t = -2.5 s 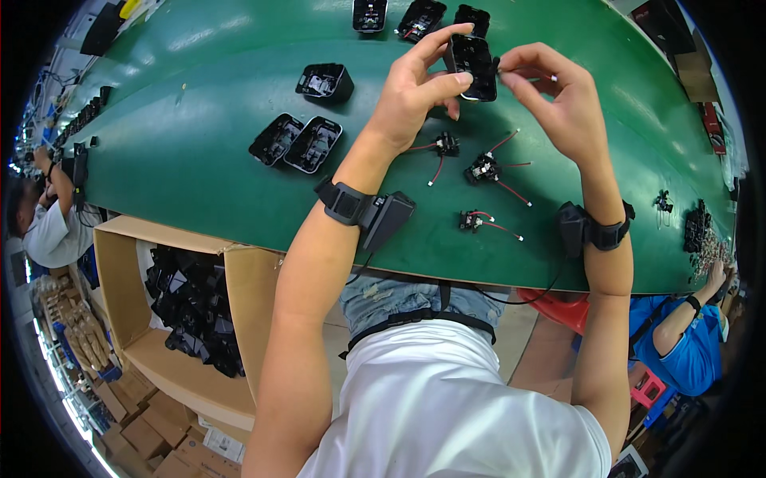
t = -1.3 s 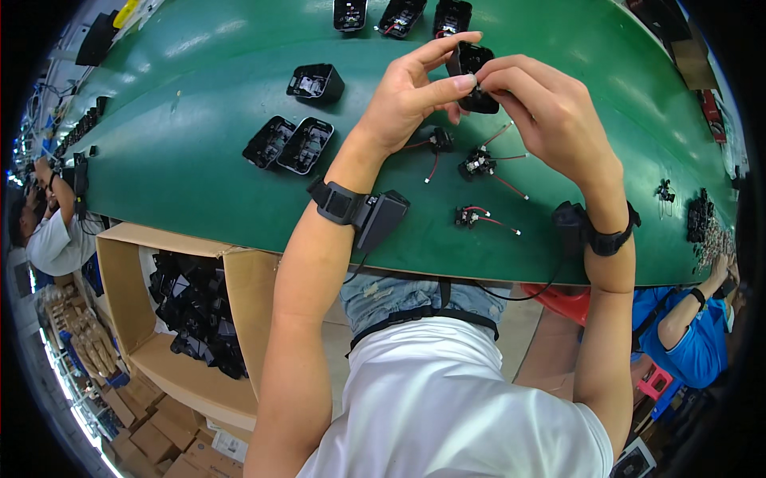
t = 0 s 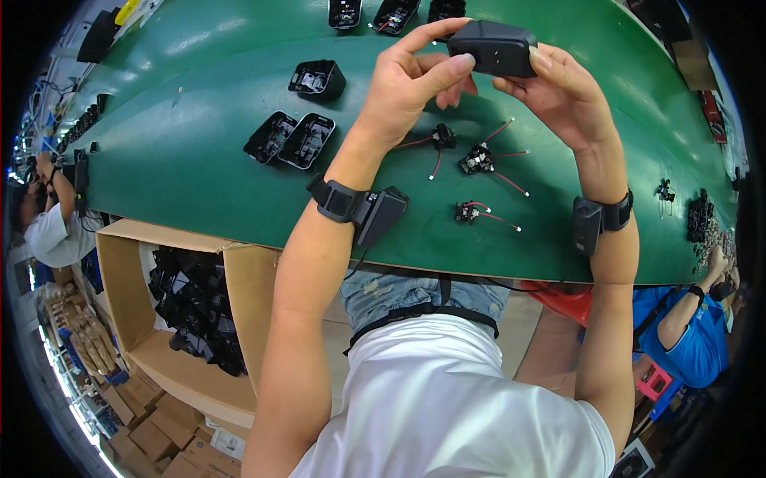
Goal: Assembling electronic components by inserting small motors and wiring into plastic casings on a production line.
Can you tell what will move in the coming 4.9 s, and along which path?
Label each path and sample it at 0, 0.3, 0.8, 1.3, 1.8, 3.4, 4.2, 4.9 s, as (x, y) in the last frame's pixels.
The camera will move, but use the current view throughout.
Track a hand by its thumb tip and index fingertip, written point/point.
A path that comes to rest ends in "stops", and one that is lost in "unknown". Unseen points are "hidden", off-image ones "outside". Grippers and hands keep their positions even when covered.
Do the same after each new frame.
black plastic casing: (492, 49) (497, 26) (460, 17) stops
black plastic casing: (317, 79) (317, 79) (399, 75) (412, 86) (454, 72) (458, 51) (455, 57) (511, 27)
small motor with red wires: (443, 136) (443, 136) (443, 136) (485, 93) (482, 42) (463, 62) hidden hidden
left hand: (470, 62)/(468, 36) (345, 66)/(304, 43) (422, 87)/(400, 45) (417, 109)/(418, 57) (449, 55)/(458, 44) (465, 91)/outside (416, 29)/(446, 6) (327, 128)/(290, 87)
right hand: (543, 52)/(497, 50) (490, 49)/(498, 32) (483, 105)/(471, 73) (487, 103)/(464, 83) (497, 53)/(495, 47) (476, 64)/(487, 58) (487, 80)/(458, 62) (511, 48)/(514, 30)

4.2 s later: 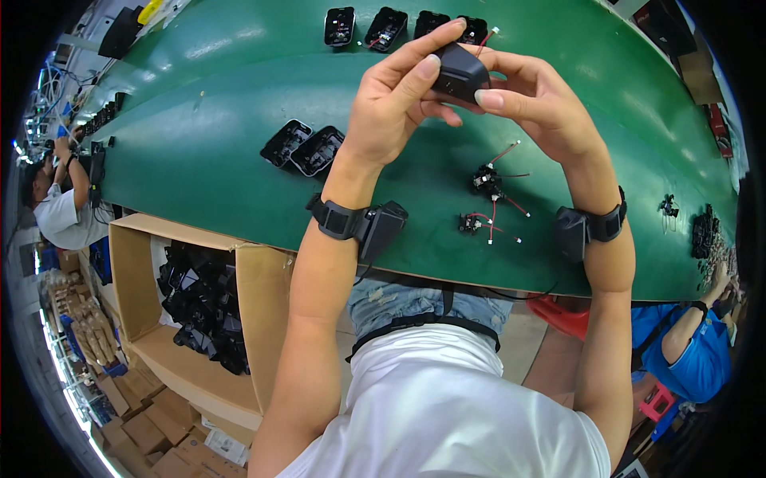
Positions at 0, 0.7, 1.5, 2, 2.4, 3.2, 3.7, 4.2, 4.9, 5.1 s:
black plastic casing: (458, 74) (518, 45) (500, 43) stops
black plastic casing: (318, 151) (318, 151) (410, 98) (445, 98) (476, 93) (450, 84) (480, 108) (494, 114) (478, 124) (516, 112)
small motor with red wires: (486, 178) (486, 178) (480, 167) hidden hidden hidden hidden hidden hidden (542, 113)
left hand: (424, 48)/(453, 26) (341, 139)/(307, 98) (427, 104)/(402, 67) (428, 69)/(425, 64) (461, 87)/(458, 70) (434, 69)/(439, 48) (452, 86)/(460, 61) (465, 85)/(469, 59) (445, 91)/(465, 83) (492, 110)/(496, 79)
right hand: (487, 96)/(463, 79) (518, 66)/(521, 48) (489, 163)/(476, 146) (454, 91)/(451, 87) (477, 76)/(469, 59) (470, 83)/(477, 80) (480, 89)/(490, 86) (497, 82)/(500, 80) (488, 102)/(488, 98) (529, 112)/(531, 108)

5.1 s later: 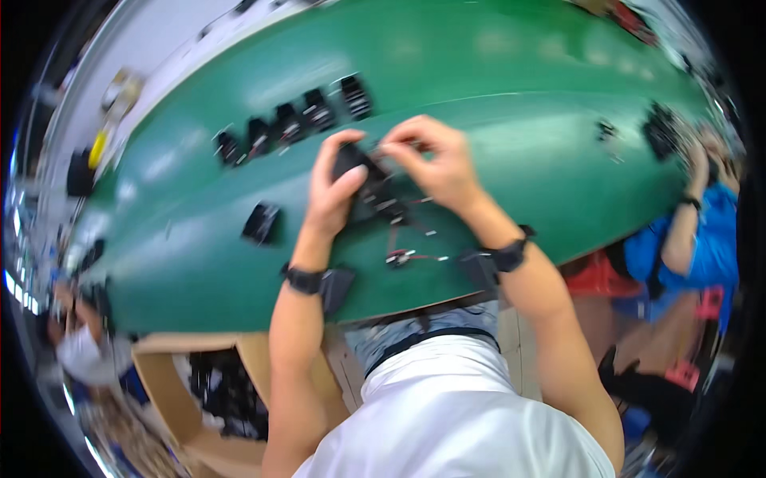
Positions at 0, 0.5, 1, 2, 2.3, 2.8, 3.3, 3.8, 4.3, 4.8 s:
black plastic casing: (357, 171) (345, 172) (348, 172) (372, 111) hidden hidden hidden hidden hidden hidden
black plastic casing: (261, 223) (261, 223) (261, 223) (263, 221) (264, 220) (309, 192) (337, 184) (320, 174) (341, 182) (334, 188)
small motor with red wires: (381, 155) (356, 183) hidden hidden hidden hidden hidden hidden hidden hidden
small motor with red wires: hidden (375, 214) (375, 214) (375, 214) (375, 214) (376, 209) (372, 172) (374, 165) (367, 171) (360, 185)
left hand: (355, 170)/(355, 135) (333, 170)/(352, 138) (338, 169)/(359, 140) (278, 170)/(255, 159) (284, 224)/(261, 201) (322, 195)/(302, 160) (356, 192)/(333, 161) (341, 176)/(311, 155) (367, 199)/(337, 157) (358, 205)/(344, 145)
right hand: (387, 150)/(388, 145) (364, 183)/(367, 175) (365, 189)/(359, 177) (369, 135)/(373, 117) (378, 106)/(372, 93) (380, 216)/(367, 198) (385, 176)/(369, 165) (374, 172)/(370, 158) (374, 171)/(371, 166) (363, 193)/(359, 187)

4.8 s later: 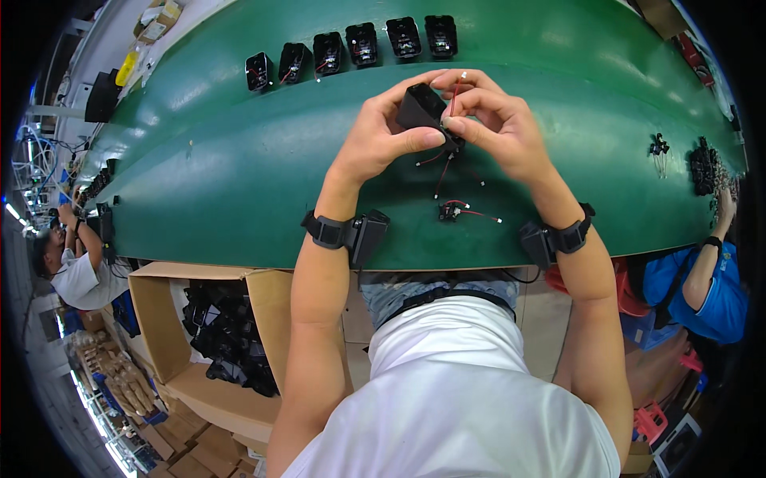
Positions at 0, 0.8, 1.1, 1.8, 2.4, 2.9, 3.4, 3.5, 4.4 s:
black plastic casing: (424, 111) (422, 101) (425, 110) (419, 110) (531, 28) (501, 34) (488, 36) stops
bunch of black plastic casings: hidden hidden hidden hidden hidden hidden hidden (242, 299) (199, 216)
left hand: (446, 136)/(441, 73) (419, 80)/(431, 62) (449, 82)/(447, 60) (438, 72)/(448, 57) (207, 278)/(195, 273) (265, 307)/(236, 285) (256, 304)/(239, 291) (254, 304)/(238, 293) (223, 220)/(207, 212)
right hand: (452, 126)/(449, 119) (450, 125)/(439, 111) (460, 121)/(462, 118) (459, 111)/(449, 85) (532, 40)/(533, 27) (506, 44)/(509, 32) (532, 42)/(530, 33) stops

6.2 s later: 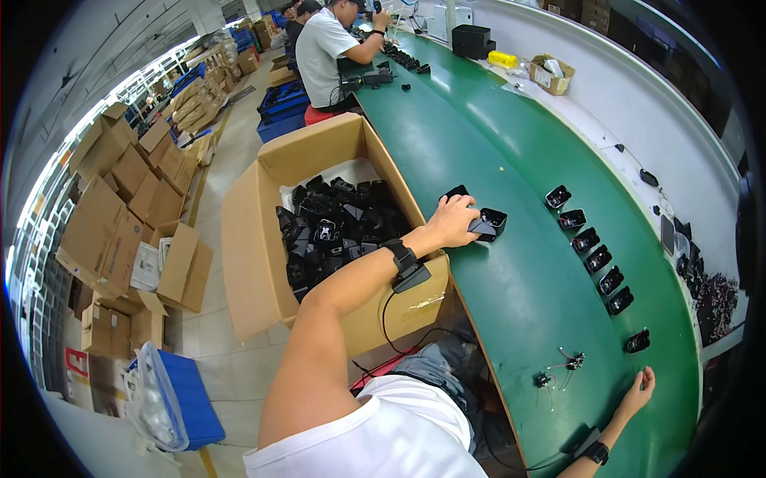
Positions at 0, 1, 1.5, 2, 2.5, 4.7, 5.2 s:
black plastic casing: (481, 228) (481, 227) (531, 273) (549, 320) (549, 303) (551, 321) (551, 320)
small motor with red wires: (574, 361) (574, 361) (574, 361) (568, 359) (574, 320) stops
left hand: (476, 236)/(475, 220) (477, 234)/(475, 223) (525, 277)/(539, 268) (542, 324)/(557, 315) (553, 309)/(563, 299) (564, 329)/(559, 330) (566, 309)/(558, 325)
right hand: (641, 374)/(646, 368) (641, 372)/(646, 365) (607, 369)/(618, 355) (575, 361)/(580, 351) (569, 324)/(579, 311) (574, 330)/(579, 310) (573, 321)/(578, 316)

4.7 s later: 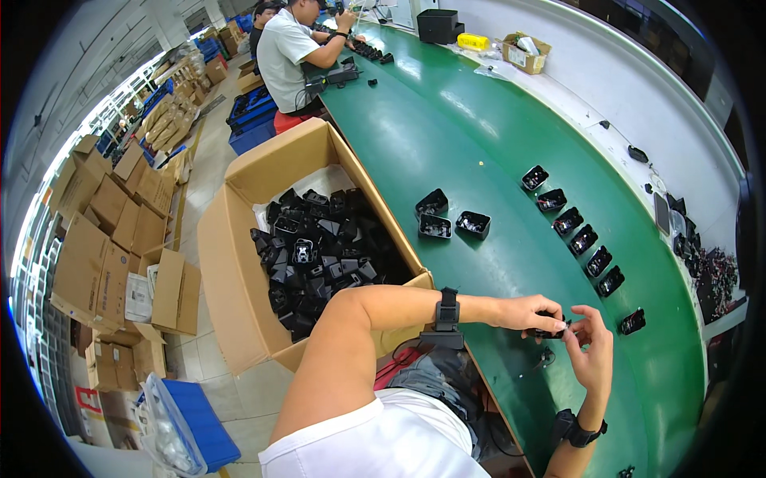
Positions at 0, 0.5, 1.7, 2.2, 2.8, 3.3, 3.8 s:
black plastic casing: (546, 325) (546, 325) (554, 315) (548, 326) (550, 326) (591, 303) (638, 307)
small motor with red wires: (566, 327) (562, 326) (550, 323) (534, 335) hidden hidden hidden
left hand: (559, 334)/(555, 332) (561, 313)/(553, 328) (555, 300)/(560, 310) (555, 309)/(555, 319) (557, 298)/(555, 319) (550, 298)/(567, 269) (513, 254)/(533, 233)
right hand: (570, 332)/(575, 312) (569, 325)/(574, 321) (568, 334)/(575, 329) (553, 343)/(562, 338) (538, 350)/(552, 334) (612, 317)/(592, 298) (622, 318)/(636, 313)

